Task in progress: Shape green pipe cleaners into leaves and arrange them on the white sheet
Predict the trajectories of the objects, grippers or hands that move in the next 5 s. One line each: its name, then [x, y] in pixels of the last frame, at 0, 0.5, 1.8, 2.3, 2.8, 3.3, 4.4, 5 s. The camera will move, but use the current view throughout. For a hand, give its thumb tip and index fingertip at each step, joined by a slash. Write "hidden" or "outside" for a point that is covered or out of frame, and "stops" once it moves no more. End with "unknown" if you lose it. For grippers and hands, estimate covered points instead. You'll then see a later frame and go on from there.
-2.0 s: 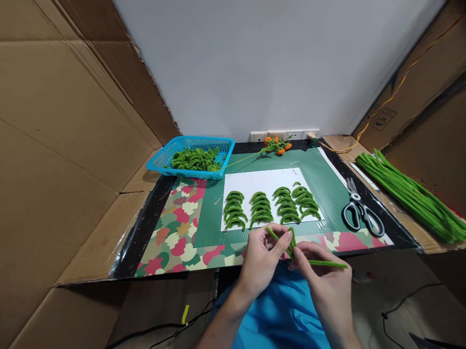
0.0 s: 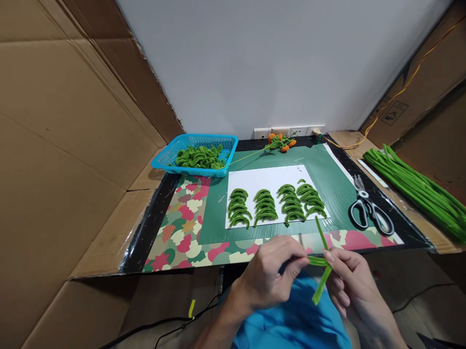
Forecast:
green pipe cleaner: [320, 262] [317, 256] [308, 243] [301, 238] [299, 234] [292, 231] stops
left hand: [305, 262]/[309, 267] [302, 240]/[297, 248] [304, 243]/[309, 243] [302, 241]/[303, 249] [300, 235]/[298, 238] [294, 230]/[296, 239] [298, 228]/[297, 237] [298, 231]/[297, 238]
right hand: [323, 254]/[328, 275] [323, 260]/[320, 271] [307, 250]/[304, 256] [307, 251]/[295, 248] [314, 241]/[309, 233] [303, 234]/[302, 226] [303, 233]/[305, 222] [301, 235]/[299, 233]

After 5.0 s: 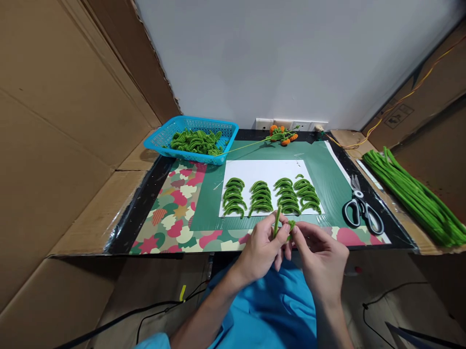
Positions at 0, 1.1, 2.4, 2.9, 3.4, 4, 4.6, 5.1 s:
left hand: [291, 224]/[289, 231] [297, 228]/[287, 234] [300, 230]/[289, 234] [299, 229]/[293, 237] [298, 229]/[293, 233] [305, 239]/[297, 242] [294, 225]/[290, 229] [292, 224]/[288, 228]
right hand: [294, 228]/[292, 226] [296, 231]/[291, 231] [298, 226]/[294, 220] [300, 227]/[297, 225] [301, 228]/[296, 222] [308, 226]/[303, 204] [305, 231]/[294, 221] [298, 234]/[290, 222]

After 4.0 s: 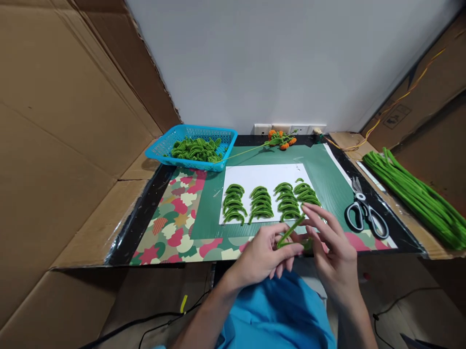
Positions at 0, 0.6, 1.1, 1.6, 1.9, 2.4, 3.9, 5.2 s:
green pipe cleaner: [293, 233] [287, 230] [284, 231] [283, 235] [282, 237] [279, 236] [278, 231] [281, 232]
left hand: [308, 245]/[300, 247] [296, 231]/[292, 234] [294, 229]/[290, 233] [298, 236]/[290, 243] [298, 239]/[289, 245] [297, 237]/[289, 244] [294, 229]/[288, 232] [293, 230]/[290, 244]
right hand: [311, 230]/[303, 209] [307, 236]/[295, 226] [300, 240]/[292, 227] [308, 241]/[300, 241] [310, 247]/[298, 246] [311, 246]/[296, 243] [297, 241]/[291, 238] [298, 243]/[296, 243]

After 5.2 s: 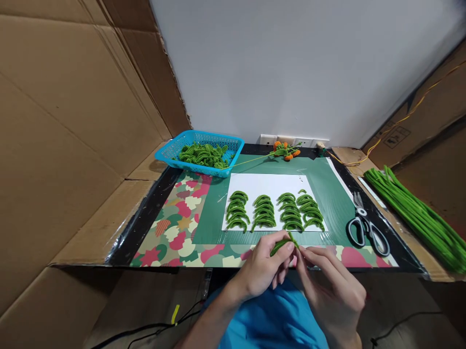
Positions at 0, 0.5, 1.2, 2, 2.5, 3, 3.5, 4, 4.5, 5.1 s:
green pipe cleaner: [284, 242] [287, 245] [288, 245] [287, 245] [283, 243] [285, 249] [286, 252] [288, 257] [293, 254] [301, 240]
left hand: [297, 241]/[292, 256] [298, 246]/[291, 254] [302, 248]/[294, 254] [301, 245]/[293, 248] [296, 241]/[291, 245] [302, 252]/[296, 260] [304, 255]/[300, 259] [312, 269]/[303, 274] [321, 264]/[314, 267] [313, 244]/[313, 246]
right hand: [301, 255]/[299, 255] [313, 260]/[311, 251] [308, 257]/[304, 247] [308, 258]/[304, 254] [304, 258]/[300, 255] [323, 261]/[302, 253] [319, 266]/[305, 256] [318, 267]/[308, 261] [318, 260]/[325, 280] [320, 239]/[316, 245]

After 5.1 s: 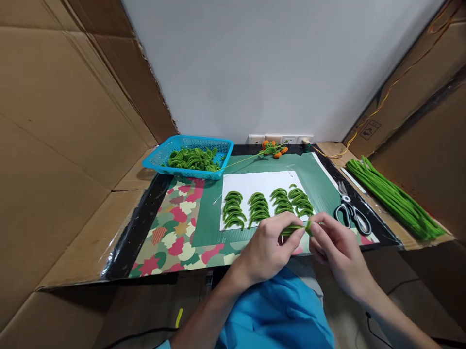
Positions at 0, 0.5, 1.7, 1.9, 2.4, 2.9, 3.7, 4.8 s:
green pipe cleaner: [295, 230] [290, 238] [290, 255] [292, 260] [289, 251] hidden hidden [307, 276]
left hand: [306, 231]/[306, 234] [311, 242]/[306, 247] [315, 255]/[305, 263] [303, 260]/[304, 264] [309, 249]/[307, 257] [314, 257]/[311, 271] [311, 253]/[310, 255] [323, 261]/[316, 279]
right hand: [311, 226]/[309, 233] [314, 243]/[307, 245] [315, 254]/[312, 259] [313, 253]/[316, 268] [309, 249]/[315, 261] [318, 260]/[312, 259] [315, 241]/[326, 258] [330, 267]/[322, 272]

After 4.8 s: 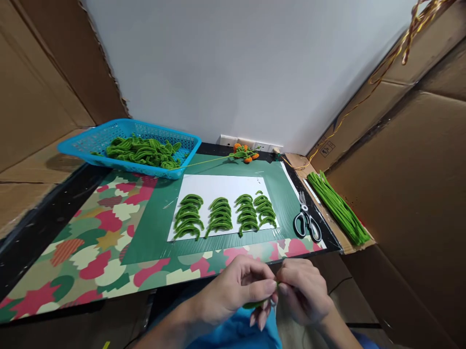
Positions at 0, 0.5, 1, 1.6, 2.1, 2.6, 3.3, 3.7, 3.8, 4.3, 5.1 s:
green pipe cleaner: [262, 299] [262, 274] [262, 256] [256, 253] [254, 240] [255, 245] [256, 249] [255, 253] [256, 253] [257, 249] [257, 248]
left hand: [278, 282]/[270, 301] [267, 276]/[265, 290] [264, 256]/[264, 258] [265, 264]/[263, 266] [259, 251]/[254, 269] [258, 253]/[248, 275] [258, 256]/[244, 276] [257, 256]/[240, 283] [259, 257]/[242, 282] [256, 252]/[241, 280] [251, 246]/[244, 269]
right hand: [285, 286]/[277, 292] [270, 267]/[274, 281] [278, 251]/[276, 258] [262, 249]/[260, 240] [256, 236]/[254, 227] [255, 244]/[255, 234] [257, 248]/[257, 240] [261, 250]/[263, 238] [263, 248]/[264, 238] [263, 250]/[266, 239] [261, 246]/[262, 236]

